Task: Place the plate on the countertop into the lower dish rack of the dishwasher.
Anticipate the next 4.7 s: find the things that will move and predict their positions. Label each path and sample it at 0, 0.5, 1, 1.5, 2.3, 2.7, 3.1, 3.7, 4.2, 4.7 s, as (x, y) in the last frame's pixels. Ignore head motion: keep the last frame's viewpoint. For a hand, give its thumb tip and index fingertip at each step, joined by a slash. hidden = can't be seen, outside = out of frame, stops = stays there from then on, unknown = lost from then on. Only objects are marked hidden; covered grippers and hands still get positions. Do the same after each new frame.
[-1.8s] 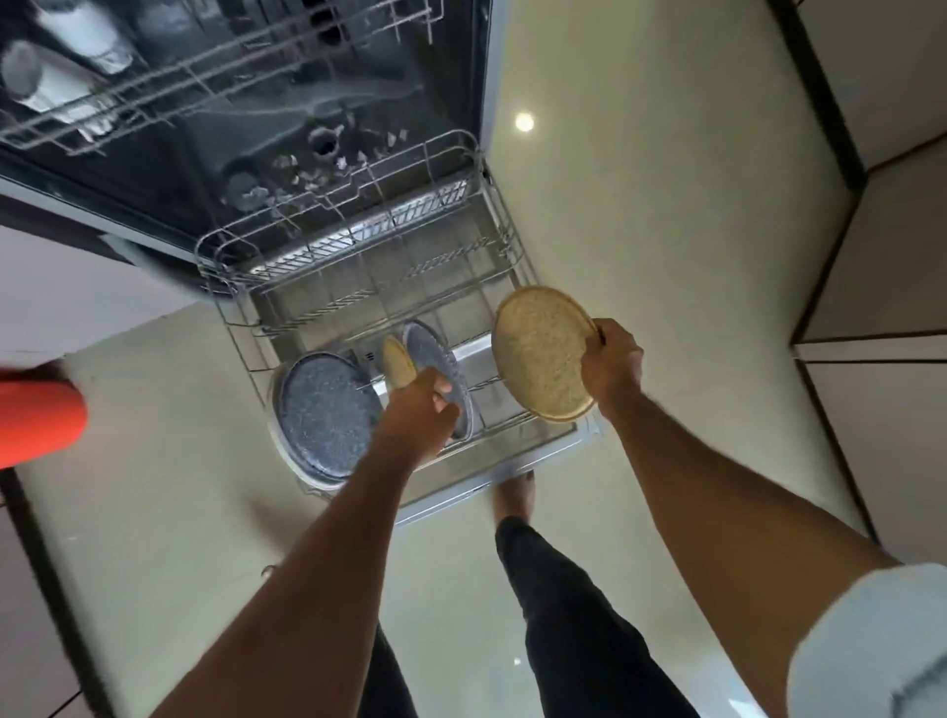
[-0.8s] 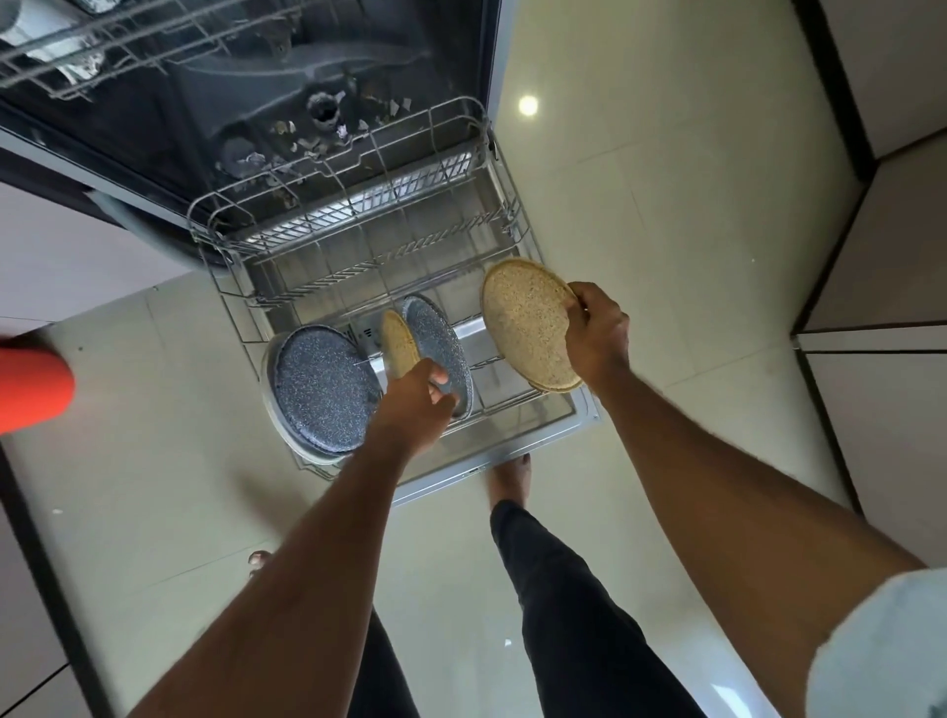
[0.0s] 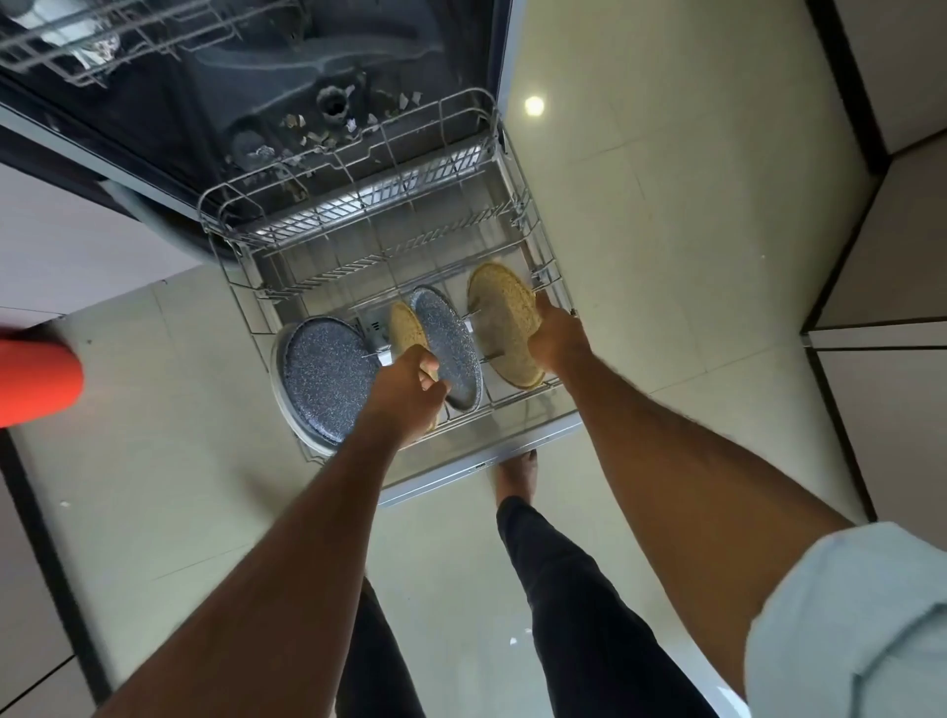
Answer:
left hand: (444, 381)/(437, 368) (332, 358)/(331, 339) outside unknown
right hand: (544, 337)/(542, 291) (467, 325)/(464, 294) outside unknown

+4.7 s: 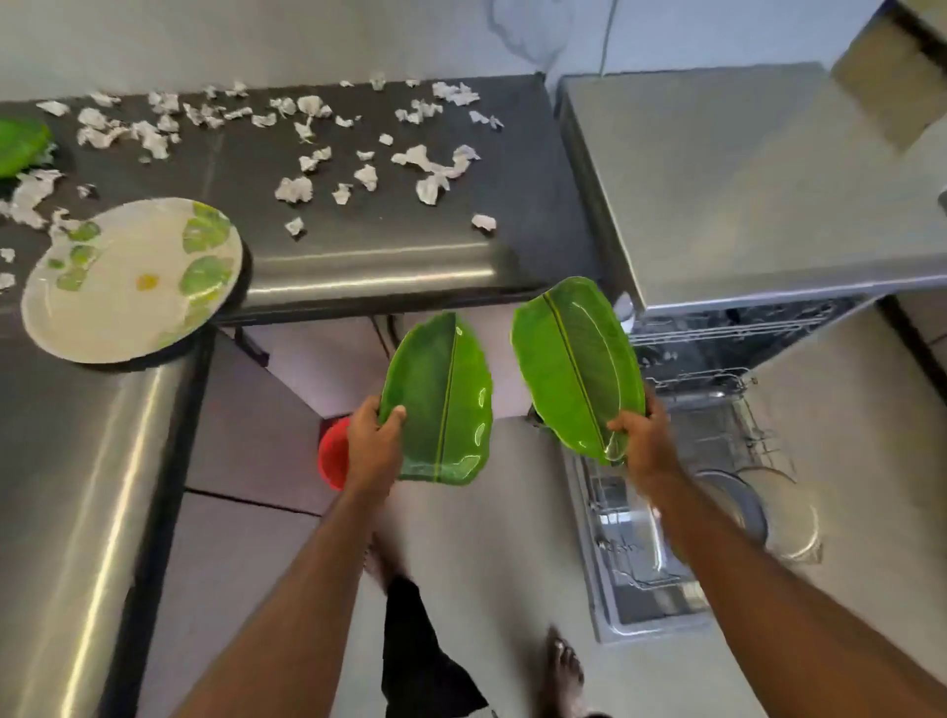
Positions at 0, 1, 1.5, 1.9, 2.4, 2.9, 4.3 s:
large green leaf-shaped plate: (440, 400) (628, 455) (626, 438) (616, 431) (619, 432) (639, 432) (634, 445)
green leaf-shaped plate: (579, 369) (759, 484) (724, 453) (715, 446) (711, 446) (696, 432) (672, 433)
left hand: (407, 416)/(410, 420) (629, 460)/(621, 454) (637, 437)/(627, 439) (631, 434)/(615, 436) (632, 463)/(620, 441) (658, 433)/(631, 411) (655, 449)/(638, 431)
right hand: (619, 435)/(617, 398) (783, 501)/(781, 495) (742, 468)/(737, 469) (731, 461)/(725, 460) (726, 463)/(719, 461) (719, 453)/(718, 448) (719, 453)/(713, 437)

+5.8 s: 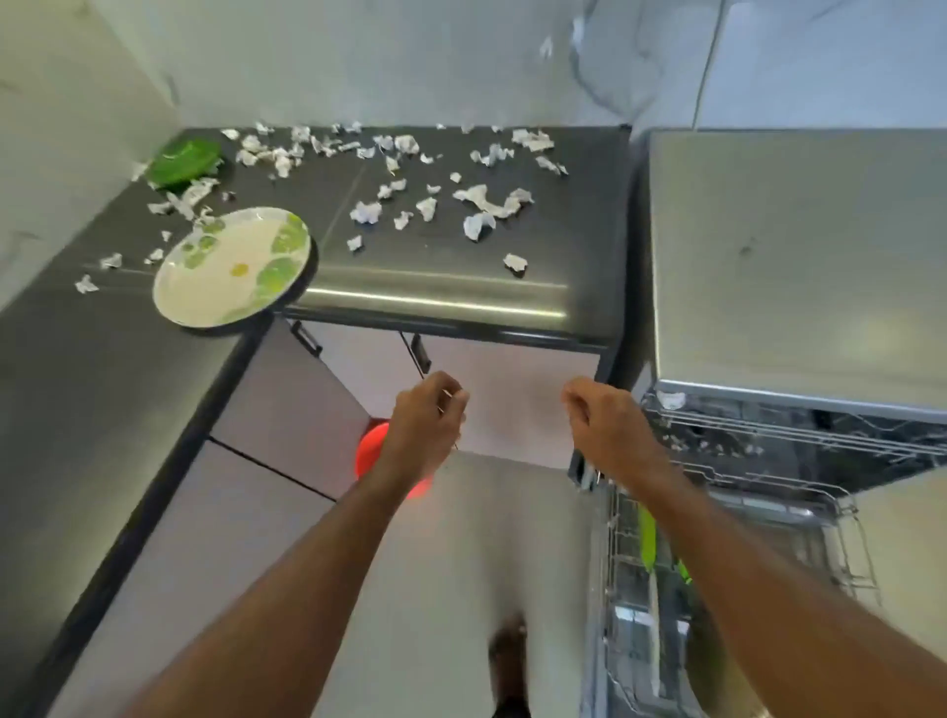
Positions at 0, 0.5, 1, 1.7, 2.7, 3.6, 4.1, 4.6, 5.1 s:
white plate with leaf pattern: (232, 266) (232, 266) (232, 266) (226, 260) (398, 355) (813, 632) (832, 541) (814, 525) (779, 529)
left hand: (465, 395)/(466, 405) (245, 310)/(247, 325) (142, 331)/(138, 340) (138, 253)/(138, 258) (339, 337)/(334, 349) (674, 543)/(668, 550) (730, 535)/(723, 541) (742, 534)/(733, 533) (743, 527)/(734, 524)
right hand: (579, 407)/(569, 408) (375, 284)/(356, 280) (266, 302)/(251, 301) (274, 250)/(307, 250) (468, 336)/(473, 361) (886, 671)/(900, 682) (875, 558)/(885, 555) (846, 532)/(854, 525) (792, 564)/(803, 552)

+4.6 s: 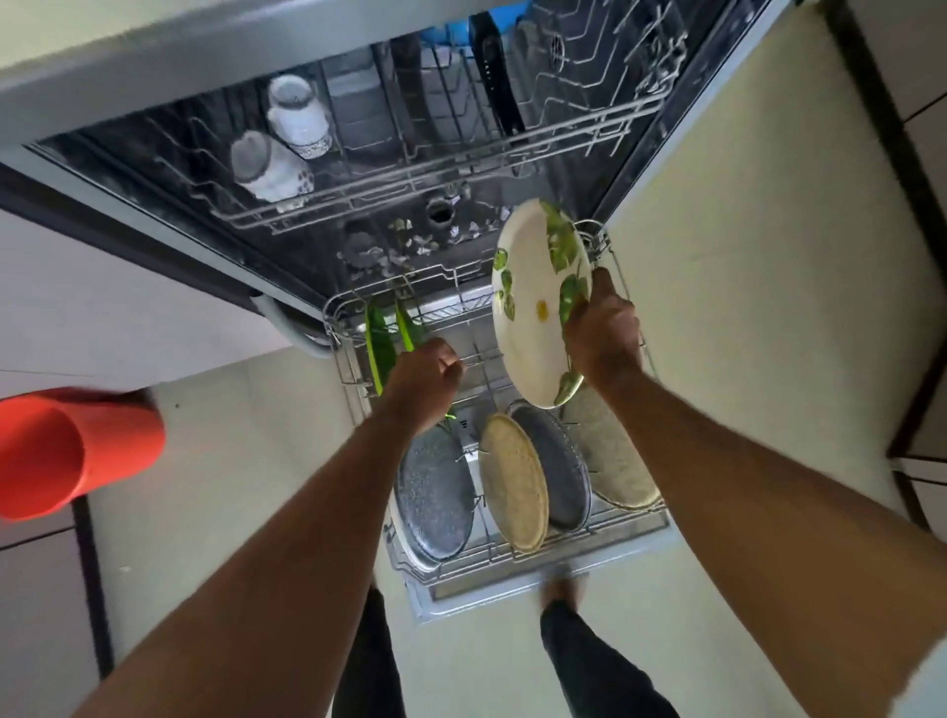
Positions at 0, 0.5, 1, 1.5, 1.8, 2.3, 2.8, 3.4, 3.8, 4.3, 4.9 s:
white plate with leaf pattern: (542, 305) (516, 325) (512, 315) stops
left hand: (458, 361)/(454, 363) (461, 349)/(454, 349) (429, 347)/(427, 350) outside unknown
right hand: (572, 299)/(584, 282) (534, 366)/(547, 341) (505, 342)/(560, 299) outside unknown

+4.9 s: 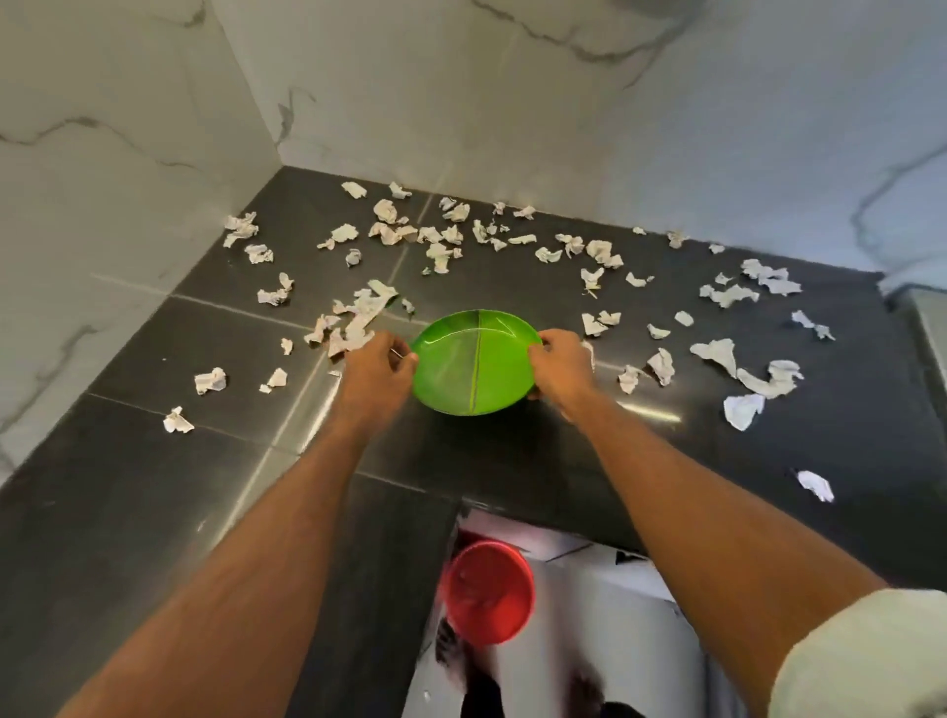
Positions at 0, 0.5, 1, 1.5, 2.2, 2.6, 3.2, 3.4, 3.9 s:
small round green plate: (475, 363) (778, 614) outside outside outside outside outside stops
left hand: (409, 354)/(405, 358) (707, 556)/(696, 567) outside outside outside outside outside outside outside
right hand: (534, 348)/(523, 348) (913, 634)/(893, 625) outside outside outside outside outside outside outside

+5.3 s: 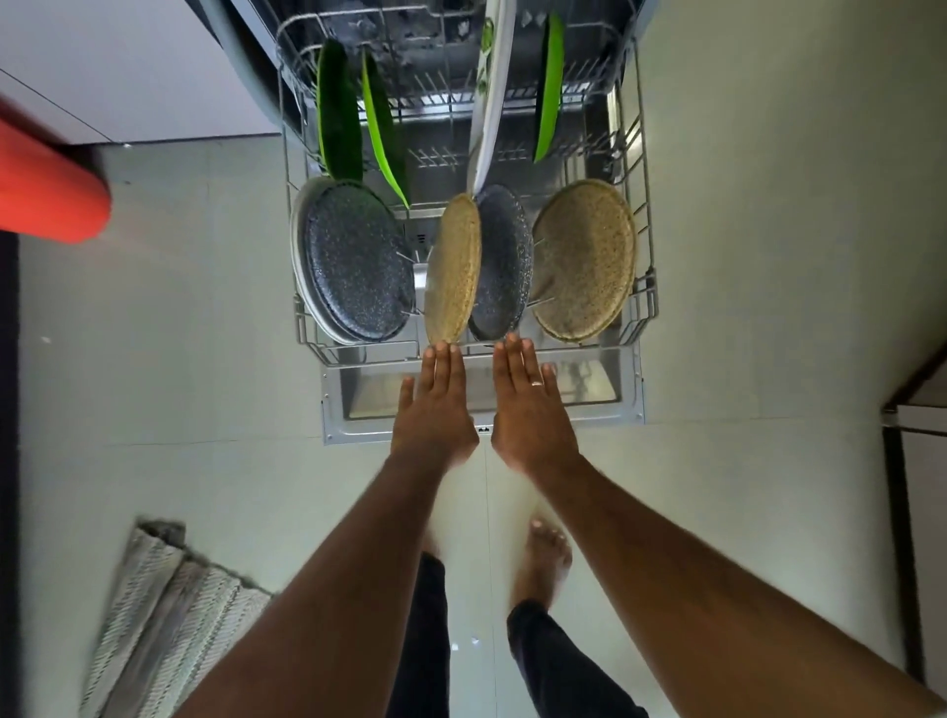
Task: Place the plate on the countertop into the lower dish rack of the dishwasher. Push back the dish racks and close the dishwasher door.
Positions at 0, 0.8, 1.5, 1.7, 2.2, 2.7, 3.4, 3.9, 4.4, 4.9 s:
wire dish rack: (471, 185) (461, 35) outside outside outside outside (440, 13) hidden hidden hidden
left hand: (463, 410)/(449, 342) (457, 243)/(436, 164) (427, 153)/(427, 56) (425, 136)/(425, 34) (422, 71)/outside (417, 88)/(426, 1) (460, 387)/(452, 322) (464, 493)/(467, 442) (453, 488)/(454, 438) (450, 502)/(447, 442)
right hand: (495, 413)/(507, 338) (460, 246)/(493, 160) (466, 148)/(486, 57) (461, 131)/(484, 37) (459, 66)/outside (465, 78)/outside (468, 381)/(470, 309) (504, 494)/(497, 468) (521, 427)/(493, 424) (546, 425)/(514, 421)

